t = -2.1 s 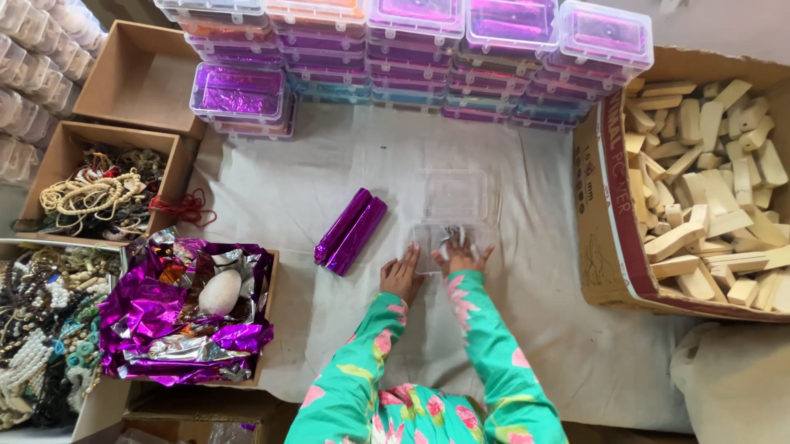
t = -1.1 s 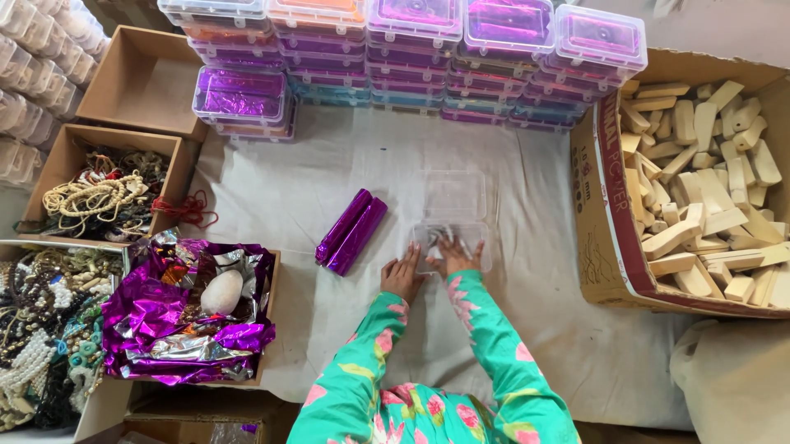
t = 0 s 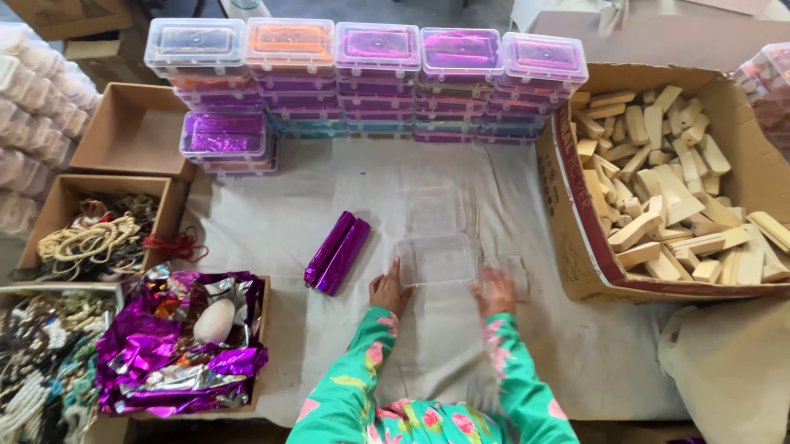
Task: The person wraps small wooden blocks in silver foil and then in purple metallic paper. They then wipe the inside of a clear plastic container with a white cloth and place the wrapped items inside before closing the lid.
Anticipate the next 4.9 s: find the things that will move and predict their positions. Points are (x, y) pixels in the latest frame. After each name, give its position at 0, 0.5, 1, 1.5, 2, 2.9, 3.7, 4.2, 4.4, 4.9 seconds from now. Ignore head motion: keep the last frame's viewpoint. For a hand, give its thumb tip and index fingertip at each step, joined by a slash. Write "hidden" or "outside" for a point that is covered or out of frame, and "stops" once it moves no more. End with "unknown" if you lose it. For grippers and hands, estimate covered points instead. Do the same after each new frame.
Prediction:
purple foil-wrapped block: (343, 257) (351, 249) (371, 272) (416, 275) (430, 276) (433, 269) stops
left hand: (414, 288)/(395, 259) (350, 266)/(338, 239) (376, 273)/(349, 254) (413, 284)/(397, 262) (414, 264)/(408, 249) (418, 275)/(406, 251) (434, 280)/(426, 262) (433, 281)/(425, 261) (430, 278)/(425, 263) (423, 272)/(425, 267)
right hand: (473, 286)/(483, 269) (433, 307)/(444, 275) (432, 308)/(447, 275) (427, 286)/(422, 279) (442, 285)/(446, 271) (445, 279)/(444, 260) (460, 271)/(456, 262) (455, 271)/(455, 260) (449, 277)/(455, 263) (445, 273)/(446, 266)

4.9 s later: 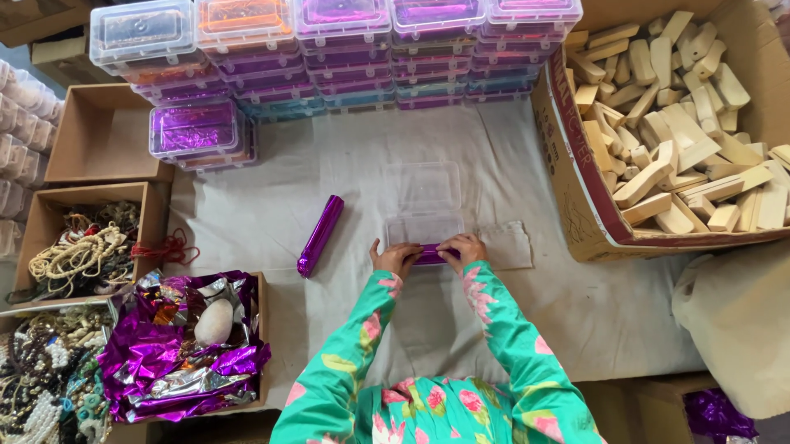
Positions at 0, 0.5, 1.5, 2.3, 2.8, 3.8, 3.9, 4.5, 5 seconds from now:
clear plastic container with hinged lid: (425, 227) (425, 227) (425, 227) (425, 227) (425, 227) (425, 227) (425, 227) (428, 231) (420, 243)
purple foil-wrapped block: (321, 234) (323, 227) (397, 255) (421, 333) (424, 260) (424, 234) stops
left hand: (417, 255)/(419, 250) (328, 236)/(317, 222) (398, 259)/(393, 251) (403, 340)/(399, 320) (407, 279)/(409, 253) (359, 252)/(358, 247) (348, 273)/(347, 270) (336, 324)/(335, 317) (364, 306)/(353, 291)
right hand: (439, 254)/(439, 248) (438, 253)/(439, 248) (411, 276)/(418, 248) (442, 334)/(437, 325) (448, 269)/(448, 254) (485, 236)/(488, 227) (493, 245)/(493, 238) (478, 183)/(472, 187) (454, 249)/(455, 221)

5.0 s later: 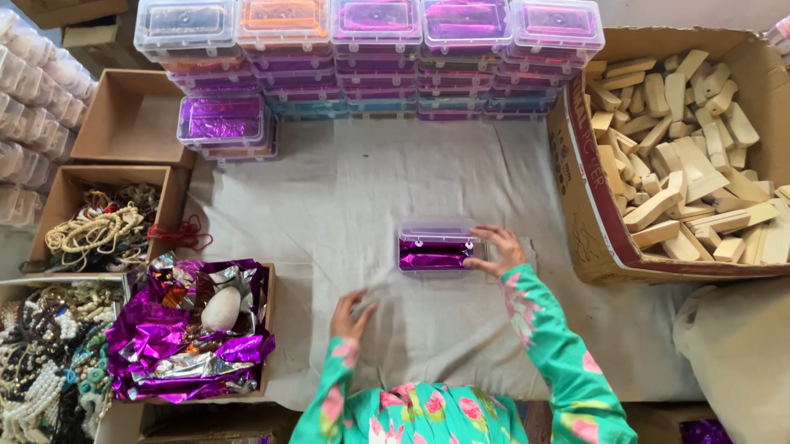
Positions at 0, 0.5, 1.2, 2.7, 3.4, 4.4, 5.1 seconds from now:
small white cloth: (523, 254) (523, 254) (523, 254) (510, 259) (469, 245) (461, 248) (459, 246)
left hand: (373, 307)/(363, 291) (415, 260)/(390, 233) (407, 262)/(396, 251) (397, 332)/(402, 325) (386, 323)/(389, 317) (415, 281)/(405, 249) (417, 279)/(396, 248)
right hand: (468, 258)/(471, 231) (471, 275)/(464, 256) (472, 278)/(463, 260) (509, 269)/(510, 258) (487, 248)/(489, 244) (433, 290)/(444, 248) (422, 290)/(441, 242)

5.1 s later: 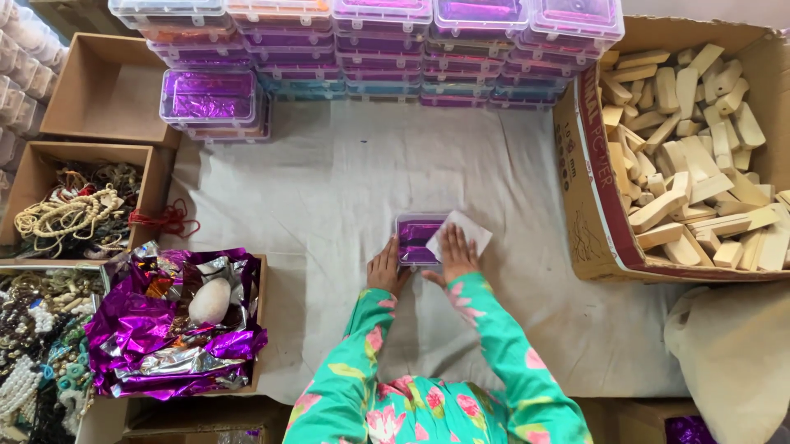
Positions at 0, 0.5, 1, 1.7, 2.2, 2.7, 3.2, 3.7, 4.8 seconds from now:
small white cloth: (459, 237) (462, 239) (423, 249) (434, 231) (422, 237) (439, 233) (439, 231) (433, 234) (453, 236)
right hand: (417, 279)/(439, 231) (418, 280)/(442, 233) (441, 251)/(427, 236) (403, 282)/(424, 230) (398, 278)/(415, 229) (409, 269)/(427, 223) (404, 265)/(429, 217) (404, 271)/(422, 223) (417, 269)/(442, 221)

